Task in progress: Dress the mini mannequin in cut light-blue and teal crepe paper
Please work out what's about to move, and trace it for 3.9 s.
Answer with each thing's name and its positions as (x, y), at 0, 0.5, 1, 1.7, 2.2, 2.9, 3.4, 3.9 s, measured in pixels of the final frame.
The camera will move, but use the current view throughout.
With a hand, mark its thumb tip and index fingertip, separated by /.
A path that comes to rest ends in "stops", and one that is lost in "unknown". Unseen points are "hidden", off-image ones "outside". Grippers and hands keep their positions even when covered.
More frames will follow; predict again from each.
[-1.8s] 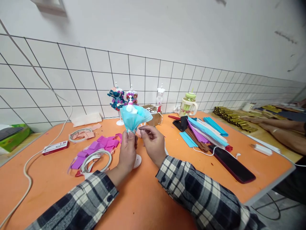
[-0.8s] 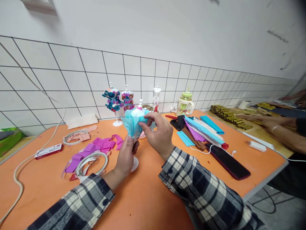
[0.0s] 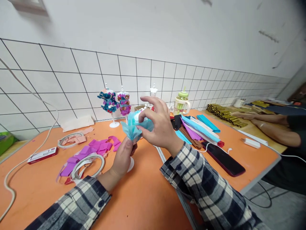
mini mannequin with light-blue paper skirt: (136, 128) (136, 127) (135, 125) (121, 123) (114, 128) (109, 141) (108, 146) (125, 163)
left hand: (131, 139)/(133, 147) (131, 138)/(134, 146) (131, 136)/(133, 143) (120, 134)/(128, 143) (120, 137)/(121, 147) (94, 152)/(120, 142) (97, 153)/(119, 152) (118, 170)/(130, 171)
right hand: (139, 124)/(141, 123) (142, 125)/(141, 124) (138, 120)/(139, 117) (151, 117)/(150, 116) (121, 158)/(122, 152) (106, 194)/(93, 194) (136, 150)/(136, 145) (132, 162)/(138, 156)

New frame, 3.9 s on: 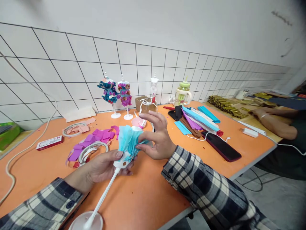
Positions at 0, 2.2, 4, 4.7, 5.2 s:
mini mannequin with light-blue paper skirt: (127, 147) (115, 135) (144, 104) stops
folded light-blue crepe paper: (199, 119) (199, 119) (199, 119) (207, 118) (206, 115)
folded white crepe paper: (202, 116) (202, 116) (202, 116) (202, 116) (212, 124)
white tape roll: (94, 154) hidden (93, 151) (82, 147) (82, 147)
left hand: (121, 153)/(132, 155) (128, 148)/(123, 142) (95, 163)/(97, 162) (88, 181)/(98, 169) (98, 172)/(107, 155)
right hand: (134, 146)/(140, 142) (125, 154)/(123, 149) (143, 129)/(143, 123) (183, 114)/(181, 115) (197, 120)/(197, 119)

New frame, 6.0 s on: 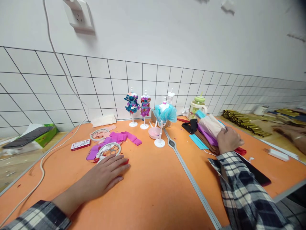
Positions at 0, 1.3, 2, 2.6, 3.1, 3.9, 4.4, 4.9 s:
folded light-blue crepe paper: (202, 115) (226, 131) stops
folded white crepe paper: (213, 125) (212, 127) (222, 133) (222, 133) (222, 133) (207, 130) (214, 132) (214, 132)
right hand: (224, 130)/(224, 128) (217, 132)/(216, 134) (205, 139)/(205, 133) (211, 136)/(208, 136) (208, 139)/(209, 139) (209, 132)/(212, 128) (206, 139)/(204, 139) (203, 137)/(203, 138)

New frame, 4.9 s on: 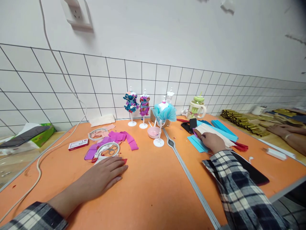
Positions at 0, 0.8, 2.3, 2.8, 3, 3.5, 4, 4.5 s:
teal crepe paper sheet: hidden hidden (211, 126) (222, 122) (227, 121) (244, 116) (136, 185) (141, 207)
folded light-blue crepe paper: (225, 132) (220, 127) (224, 130) stops
folded white crepe paper: (217, 134) (217, 134) (205, 133) (207, 135) (208, 135) (210, 137) stops
left hand: (121, 177)/(128, 168) (121, 177)/(128, 170) (121, 176)/(129, 169) (121, 176)/(129, 169) (121, 176)/(129, 169) (121, 175)/(129, 169) (112, 161)/(119, 152) (136, 203)/(143, 180)
right hand: (202, 136)/(202, 138) (216, 132)/(222, 129) (220, 135)/(217, 136) unknown

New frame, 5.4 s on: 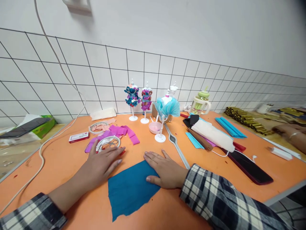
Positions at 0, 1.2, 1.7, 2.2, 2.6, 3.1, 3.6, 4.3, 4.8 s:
teal crepe paper sheet: hidden (132, 190) (132, 190) (132, 190) (132, 190) (132, 190) (133, 185) (146, 154) (144, 154)
small metal scissors: hidden hidden hidden hidden (137, 163) (149, 175) (156, 149) (161, 149) (167, 142)
left hand: (121, 162)/(126, 152) (118, 142)/(118, 146) (112, 147)/(113, 150) unknown

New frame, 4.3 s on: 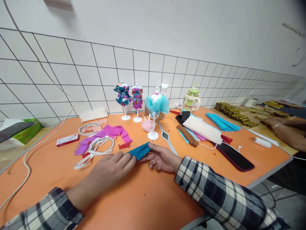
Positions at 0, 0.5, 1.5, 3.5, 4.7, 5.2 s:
teal crepe paper sheet: (138, 153) (134, 153) (114, 145) hidden hidden hidden
small metal scissors: (152, 147) (157, 141) (153, 141) (139, 167) stops
left hand: (125, 160)/(132, 162) (136, 173)/(150, 165) (121, 151)/(119, 148) unknown
right hand: (147, 145)/(144, 156) (150, 150)/(148, 147) (149, 145)/(146, 151) (130, 176)/(136, 180) stops

